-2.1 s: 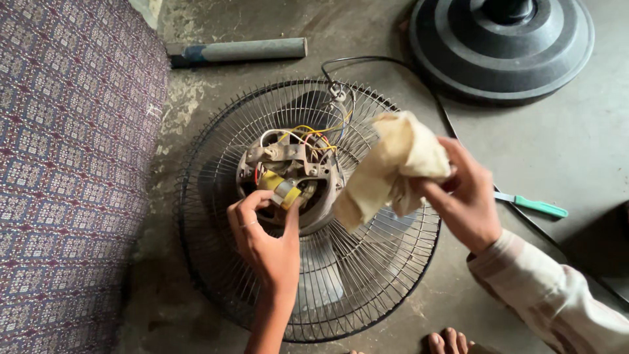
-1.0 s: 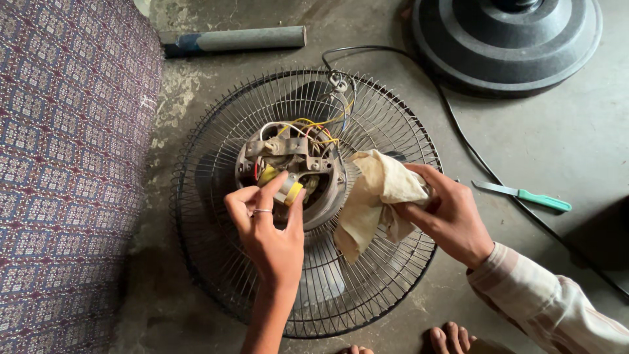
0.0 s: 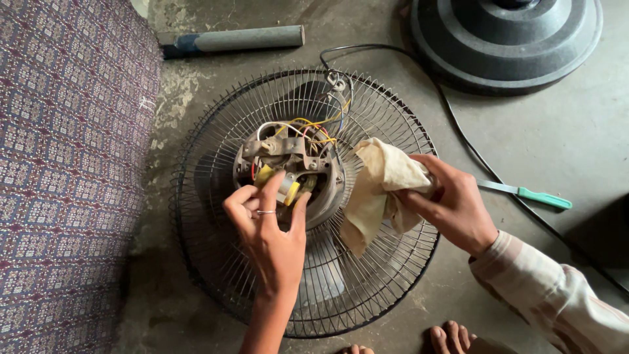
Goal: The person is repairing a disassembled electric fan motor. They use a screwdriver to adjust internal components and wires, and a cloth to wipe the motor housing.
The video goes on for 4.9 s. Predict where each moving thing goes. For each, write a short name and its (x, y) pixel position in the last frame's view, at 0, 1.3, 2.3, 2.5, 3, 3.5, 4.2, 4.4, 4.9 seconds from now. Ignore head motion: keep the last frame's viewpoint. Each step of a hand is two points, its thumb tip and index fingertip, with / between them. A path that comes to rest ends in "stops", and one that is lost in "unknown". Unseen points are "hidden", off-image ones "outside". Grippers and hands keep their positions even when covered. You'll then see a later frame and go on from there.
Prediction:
left hand: (306, 198)/(281, 175) (299, 188)/(286, 168) (282, 179)/(269, 177) (283, 180)/(272, 180) (283, 178)/(271, 186) (278, 175)/(269, 184) (275, 174)/(270, 189) (270, 174)/(270, 186) (269, 177)/(265, 186)
right hand: (400, 196)/(402, 160) (396, 205)/(390, 171) (289, 215)/(292, 173) (288, 216)/(295, 180) (295, 214)/(300, 184) (295, 212)/(298, 181) (294, 209)/(297, 181) (292, 209)/(296, 182) (298, 211)/(295, 181)

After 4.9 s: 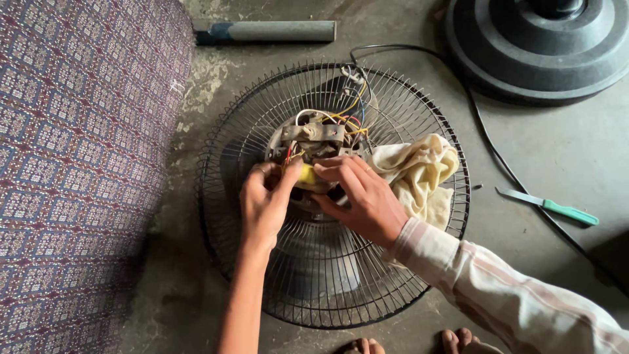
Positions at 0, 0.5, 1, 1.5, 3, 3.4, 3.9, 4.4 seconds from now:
yellow cylindrical capacitor: (306, 174) (294, 182) (281, 174) (295, 163) (299, 161) (303, 158) stops
left hand: (296, 165)/(289, 174) (296, 171)/(282, 177) (290, 169)/(272, 165) (299, 162)/(284, 154) (310, 169)/(284, 150) (310, 171)/(290, 147) (312, 165)/(283, 154) (329, 161)/(299, 154)
right hand: (322, 199)/(323, 170) (337, 204)/(345, 164) (384, 185)/(382, 160) (381, 158)/(376, 142) (356, 179)/(347, 160) (357, 182)/(349, 166) (372, 121)/(363, 109) (328, 112)/(317, 105)

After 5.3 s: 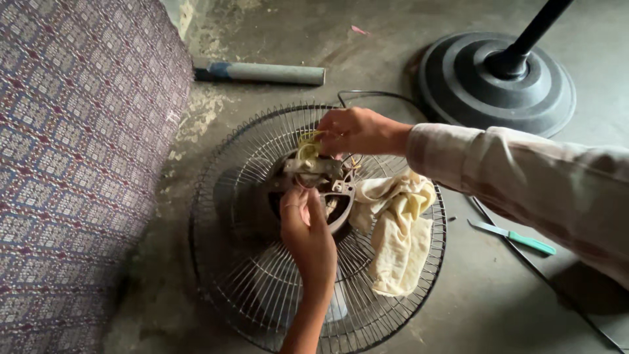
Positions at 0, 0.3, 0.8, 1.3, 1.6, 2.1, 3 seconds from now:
yellow cylindrical capacitor: (308, 153) (311, 152) (308, 153) (308, 152) (317, 142) (360, 125) (362, 125)
left hand: (312, 192)/(310, 180) (265, 191)/(279, 185) (257, 159)/(281, 154) (267, 139)/(267, 135) (251, 141)/(276, 130) (260, 156)/(277, 150) (272, 163)/(285, 161)
right hand: (322, 145)/(317, 135) (315, 123)/(312, 131) (311, 123)/(313, 132) (296, 121)/(301, 146) (314, 110)/(313, 128) (364, 121)/(364, 111) (374, 110)/(365, 105)

